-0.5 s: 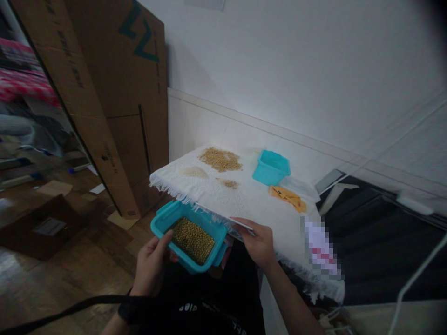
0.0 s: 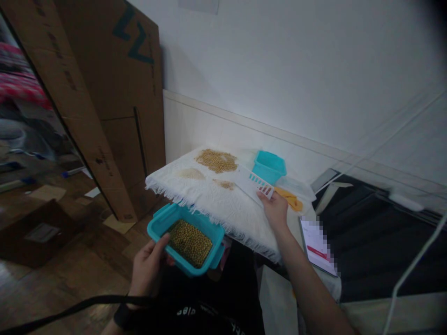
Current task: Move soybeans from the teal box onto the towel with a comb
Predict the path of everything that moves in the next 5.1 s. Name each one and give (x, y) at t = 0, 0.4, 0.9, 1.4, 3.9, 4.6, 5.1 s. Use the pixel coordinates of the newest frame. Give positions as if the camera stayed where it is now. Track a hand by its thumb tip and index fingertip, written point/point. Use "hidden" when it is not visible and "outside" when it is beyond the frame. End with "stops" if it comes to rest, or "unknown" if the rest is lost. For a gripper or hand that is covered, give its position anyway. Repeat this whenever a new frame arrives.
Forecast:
white slotted plastic comb: (254, 186) (248, 187) (245, 187) (244, 189) (242, 198) (229, 210) (233, 196)
right hand: (259, 191)/(259, 190) (255, 194)/(254, 192) (254, 196)/(253, 194) (252, 197)/(251, 196) (251, 204)/(251, 205) (240, 214)/(239, 214) (241, 202)/(241, 203)

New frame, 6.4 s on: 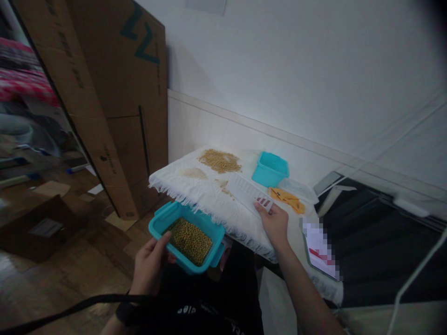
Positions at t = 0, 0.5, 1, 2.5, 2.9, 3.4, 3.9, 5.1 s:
white slotted plastic comb: (250, 195) (250, 198) (245, 199) (237, 205) (235, 207) (240, 186) (237, 189) (233, 198)
right hand: (256, 202)/(255, 203) (256, 207)/(255, 207) (254, 208)/(253, 207) (246, 213)/(244, 214) (246, 214)/(245, 212) (248, 193)/(247, 195) (246, 196)/(245, 198) (242, 204)/(241, 205)

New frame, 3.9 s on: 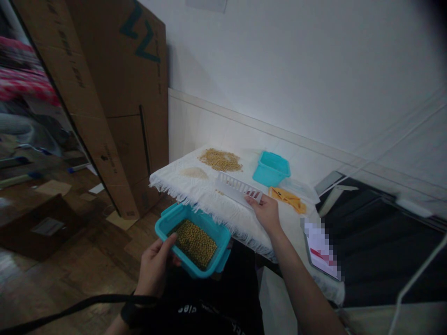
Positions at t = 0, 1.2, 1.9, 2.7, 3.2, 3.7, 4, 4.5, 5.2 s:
white slotted plastic comb: (238, 189) (235, 197) (233, 198) (242, 187) (253, 180) (247, 179) (245, 180) (245, 181) (245, 184)
right hand: (247, 196)/(246, 198) (244, 204)/(243, 205) (242, 206)/(240, 207) (250, 192)/(251, 190) (260, 186)/(260, 185) (254, 187)/(254, 186) (253, 186)/(252, 185) (254, 188)/(253, 187) (253, 191)/(252, 189)

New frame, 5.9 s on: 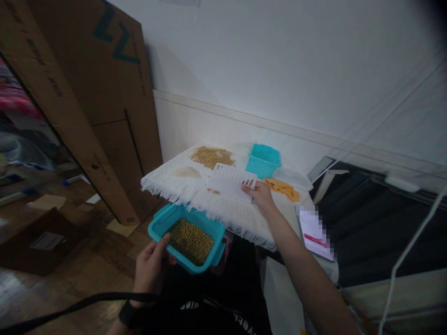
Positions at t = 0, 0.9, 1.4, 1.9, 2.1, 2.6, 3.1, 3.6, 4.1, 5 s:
white slotted plastic comb: (232, 181) (232, 182) (232, 183) (232, 183) (229, 186) (226, 189) (227, 188) (230, 192) (232, 197) (234, 186)
right hand: (241, 187)/(241, 185) (241, 188)/(241, 185) (240, 188)/(241, 186) (241, 188)/(241, 186) (239, 189)/(239, 187) (236, 194)/(236, 192) (234, 196)/(233, 196) (237, 199)/(238, 200) (240, 205)/(241, 204) (242, 194)/(243, 193)

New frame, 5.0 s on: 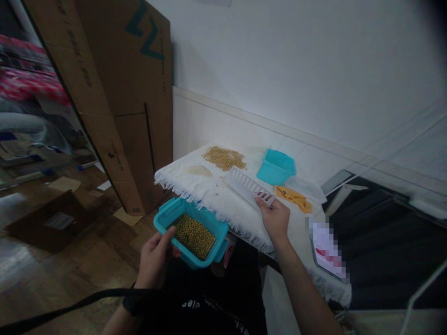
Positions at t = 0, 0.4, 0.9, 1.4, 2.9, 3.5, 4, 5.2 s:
white slotted plastic comb: (249, 189) (257, 189) (252, 193) (238, 173) (235, 176) (235, 179) (234, 188) (257, 183)
right hand: (257, 198)/(257, 198) (264, 197)/(263, 198) (258, 201)/(258, 201) (245, 180)/(244, 181) (243, 181)/(243, 183) (242, 183)/(243, 185) (243, 195)/(243, 197) (261, 193)/(260, 193)

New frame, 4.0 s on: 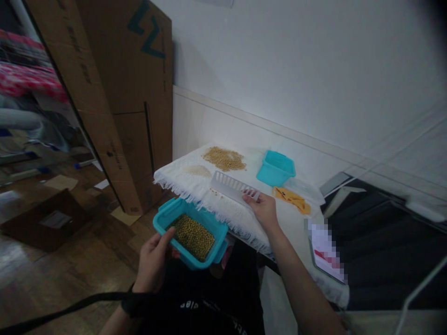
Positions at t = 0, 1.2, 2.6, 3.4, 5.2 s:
white slotted plastic comb: (235, 189) (257, 184) (222, 171) (202, 160) (222, 160)
left hand: (176, 229)/(174, 242) (176, 230)/(174, 242) (169, 226)/(167, 239) (167, 224)/(167, 241) unknown
right hand: (243, 196)/(243, 199) (262, 195)/(260, 194) (230, 178)/(232, 177) (211, 163)/(212, 162) (224, 167)/(224, 174)

